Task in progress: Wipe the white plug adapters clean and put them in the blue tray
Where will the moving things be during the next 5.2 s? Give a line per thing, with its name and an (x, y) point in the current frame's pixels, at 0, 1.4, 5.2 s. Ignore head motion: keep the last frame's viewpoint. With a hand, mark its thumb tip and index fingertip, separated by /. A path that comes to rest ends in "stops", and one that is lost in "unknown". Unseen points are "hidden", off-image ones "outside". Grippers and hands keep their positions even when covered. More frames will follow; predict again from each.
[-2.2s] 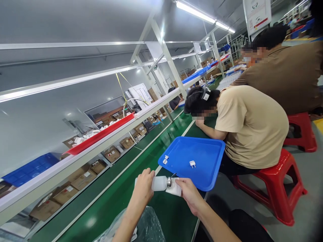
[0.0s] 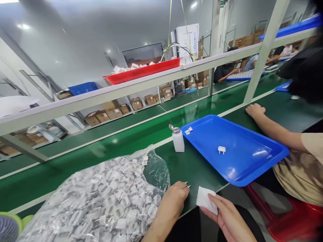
white folded wiping cloth: (206, 200) (188, 191) (208, 191)
white plug adapter: (185, 186) (181, 190) (189, 201)
left hand: (181, 193)/(193, 197) (180, 194)/(187, 186) (187, 193)/(199, 204)
right hand: (209, 193)/(206, 193) (193, 201)/(183, 191) (210, 200)/(204, 190)

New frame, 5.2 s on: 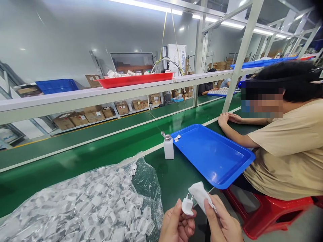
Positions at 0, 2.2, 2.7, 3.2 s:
white plug adapter: (187, 206) (221, 153) stops
left hand: (182, 199)/(192, 210) (145, 207)/(147, 182) (155, 209)/(161, 202) (182, 200)/(184, 191)

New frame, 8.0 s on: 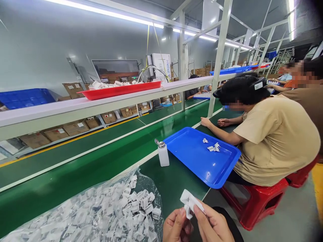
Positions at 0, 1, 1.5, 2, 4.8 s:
white folded wiping cloth: (192, 200) (200, 202) (204, 202) (203, 196) hidden
white plug adapter: (188, 210) (183, 207) (190, 215) hidden (206, 171)
left hand: (183, 210)/(188, 216) (186, 211)/(180, 203) (188, 220)/(186, 208) unknown

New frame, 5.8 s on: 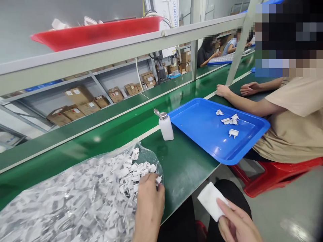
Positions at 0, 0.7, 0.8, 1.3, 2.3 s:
white folded wiping cloth: hidden (207, 180) (189, 181) (183, 170) (185, 171)
left hand: (157, 182)/(161, 176) (182, 180)/(184, 171) (180, 180)/(186, 173) (177, 181)/(186, 172) (177, 180)/(185, 174)

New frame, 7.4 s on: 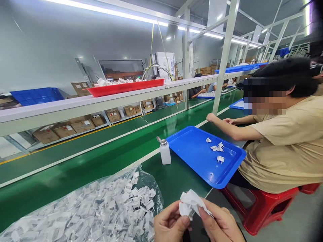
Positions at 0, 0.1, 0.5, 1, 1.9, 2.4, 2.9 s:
white folded wiping cloth: hidden (193, 199) (199, 190) (199, 204) hidden hidden hidden
white plug adapter: (185, 209) (186, 208) (184, 198) (183, 195) (204, 164) stops
white plug adapter: hidden hidden hidden hidden hidden (144, 191) (170, 188)
left hand: (188, 215)/(187, 203) (185, 210)/(188, 205) (186, 201)/(186, 200) (187, 201)/(180, 193) (187, 186)/(185, 173) (146, 202)/(153, 190) (168, 190)/(172, 185)

